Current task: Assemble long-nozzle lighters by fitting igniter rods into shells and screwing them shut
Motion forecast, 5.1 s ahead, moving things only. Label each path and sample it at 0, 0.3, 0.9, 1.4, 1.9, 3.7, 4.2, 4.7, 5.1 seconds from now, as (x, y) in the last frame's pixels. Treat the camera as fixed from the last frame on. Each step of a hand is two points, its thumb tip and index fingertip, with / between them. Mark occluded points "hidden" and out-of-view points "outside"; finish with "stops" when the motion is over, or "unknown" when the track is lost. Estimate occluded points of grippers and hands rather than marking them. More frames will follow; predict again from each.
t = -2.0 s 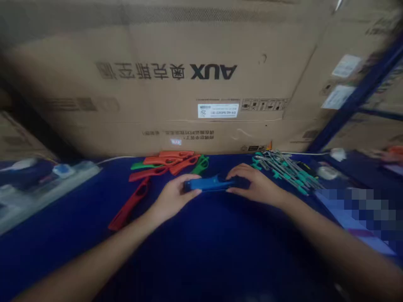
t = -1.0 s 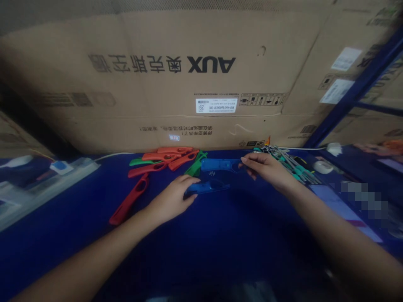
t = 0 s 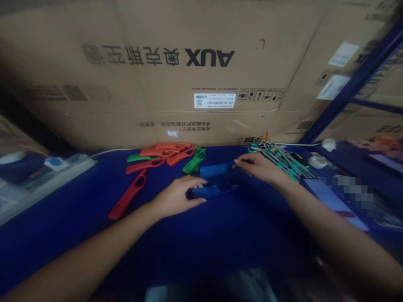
blue lighter shell half (cover): (219, 169) (216, 181) (205, 182) stops
blue lighter shell half (base): (213, 190) (217, 198) stops
metal igniter rod with green collar and wires: hidden hidden hidden hidden hidden hidden (279, 145) (259, 151) (233, 173)
left hand: (203, 200)/(207, 185) (206, 206)/(209, 196) stops
right hand: (233, 161)/(234, 169) (225, 172)/(227, 176) (242, 164)/(245, 164) (270, 165)/(273, 161) (276, 153)/(279, 154) unknown

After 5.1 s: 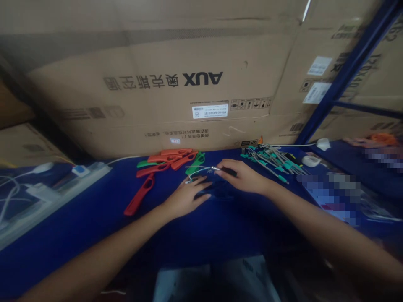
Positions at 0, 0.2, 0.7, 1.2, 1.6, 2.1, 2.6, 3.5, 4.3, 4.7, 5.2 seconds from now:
blue lighter shell half (base): (214, 195) (214, 195) (214, 195) (214, 195) (214, 195) (214, 195) (214, 195) (214, 195) (206, 198) (206, 200) (205, 205)
metal igniter rod with green collar and wires: (227, 173) (227, 172) (229, 176) (223, 180) (226, 183) (229, 191) (230, 194) (229, 196) (233, 197) (230, 197) (230, 199)
left hand: (209, 196)/(213, 184) (203, 197)/(208, 186) (201, 200)/(202, 185) (193, 191)/(198, 185) (195, 191)/(198, 183) (198, 197)/(202, 194) (200, 202)/(206, 199) (198, 198)/(203, 198) (197, 195)/(202, 194) (200, 197)/(206, 194) (205, 203)/(207, 195)
right hand: (218, 172)/(217, 175) (218, 173)/(218, 176) (222, 178)/(221, 178) (221, 184)/(220, 182) (224, 185)/(224, 188) (229, 194)/(228, 194) (229, 196)/(230, 199) (220, 199)/(226, 199) (220, 194)/(225, 194) (216, 196)/(214, 192) (211, 198)/(207, 198)

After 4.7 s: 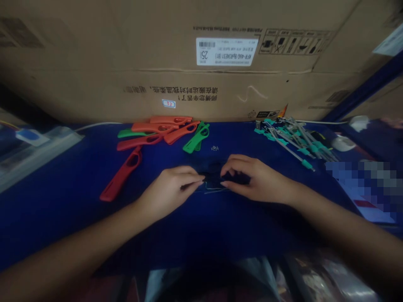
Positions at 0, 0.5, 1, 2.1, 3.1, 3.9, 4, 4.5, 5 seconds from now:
left hand: (202, 182)/(210, 179) (208, 191)/(212, 180) (206, 193)/(210, 179) (209, 196)/(213, 188) (208, 195)/(212, 189) (200, 192)/(206, 185) (201, 193)/(207, 185) (201, 192)/(211, 189) (200, 192)/(211, 190)
right hand: (225, 184)/(221, 178) (216, 185)/(211, 184) (221, 186)/(215, 185) (223, 188)/(218, 187) (221, 188)/(217, 188) (236, 187)/(235, 189) (236, 186)/(234, 186) (236, 191)/(229, 189) (233, 190)/(226, 189)

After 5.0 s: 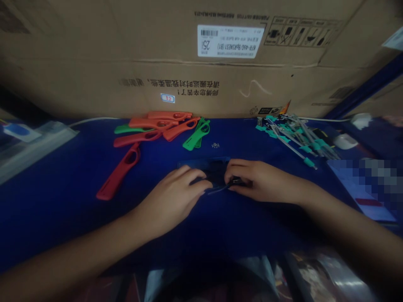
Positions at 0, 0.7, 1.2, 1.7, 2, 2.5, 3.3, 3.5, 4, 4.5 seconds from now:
metal igniter rod with green collar and wires: (242, 182) hidden hidden hidden hidden (253, 176) stops
left hand: (201, 191)/(212, 188) (202, 191)/(212, 189) (201, 190)/(212, 189) (202, 187)/(208, 177) (201, 188)/(207, 178) (199, 186)/(205, 178) (198, 187)/(200, 190) (199, 187)/(201, 189) (201, 186)/(205, 186) (202, 185)/(204, 188)
right hand: (235, 188)/(228, 187) (230, 184)/(231, 185) (229, 184)/(229, 185) (233, 191)/(228, 190) (226, 188)/(229, 187) (276, 131)/(272, 130) (282, 142)/(283, 135) (280, 137)/(281, 130) (246, 154)/(245, 154) (240, 159)/(244, 153)

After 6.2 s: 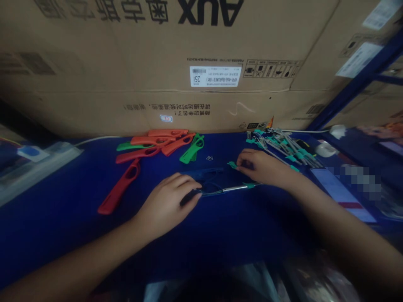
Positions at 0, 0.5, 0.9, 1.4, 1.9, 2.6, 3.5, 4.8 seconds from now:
blue lighter shell half (base): (205, 190) (204, 194) (203, 197) (201, 199) (201, 198) (202, 198) stops
small green plastic trigger: (232, 165) (215, 187) (211, 192) (209, 194) stops
left hand: (199, 195)/(202, 190) (199, 200)/(204, 190) (201, 203)/(205, 193) (201, 204)/(205, 194) (201, 204)/(203, 195) (200, 203)/(209, 187) stops
right hand: (239, 168)/(238, 168) (224, 187)/(221, 190) (221, 192)/(218, 194) (218, 193)/(218, 196) (217, 195)/(216, 199) (219, 195)/(218, 198) (219, 198)/(219, 199) (214, 201)/(210, 200)

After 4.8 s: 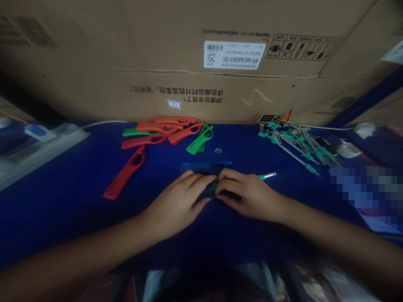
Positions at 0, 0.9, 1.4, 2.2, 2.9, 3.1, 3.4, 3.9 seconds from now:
blue lighter shell half (base): (210, 190) (211, 182) (212, 184) (207, 190) (207, 185) (207, 188) (209, 190) (217, 196)
metal igniter rod with green collar and wires: (254, 180) (251, 175) (251, 176) (246, 172) (243, 168) (246, 170) (250, 178) (270, 198)
small green plastic trigger: (213, 189) (218, 186) (215, 186) (213, 189) (211, 185) (212, 186) (217, 186) (223, 194)
left hand: (208, 197)/(217, 180) (205, 196)/(219, 186) (205, 194)/(218, 181) (211, 193)/(214, 190) (210, 194)/(210, 171) (209, 196)/(213, 178) (210, 195)/(219, 180) (208, 200)/(228, 186)
right hand: (221, 195)/(217, 194) (226, 187)/(219, 169) (223, 185)/(223, 186) (227, 195)/(227, 195) (225, 189)/(226, 188) (227, 192)/(226, 190) (245, 162)/(240, 162) (275, 139)/(278, 146)

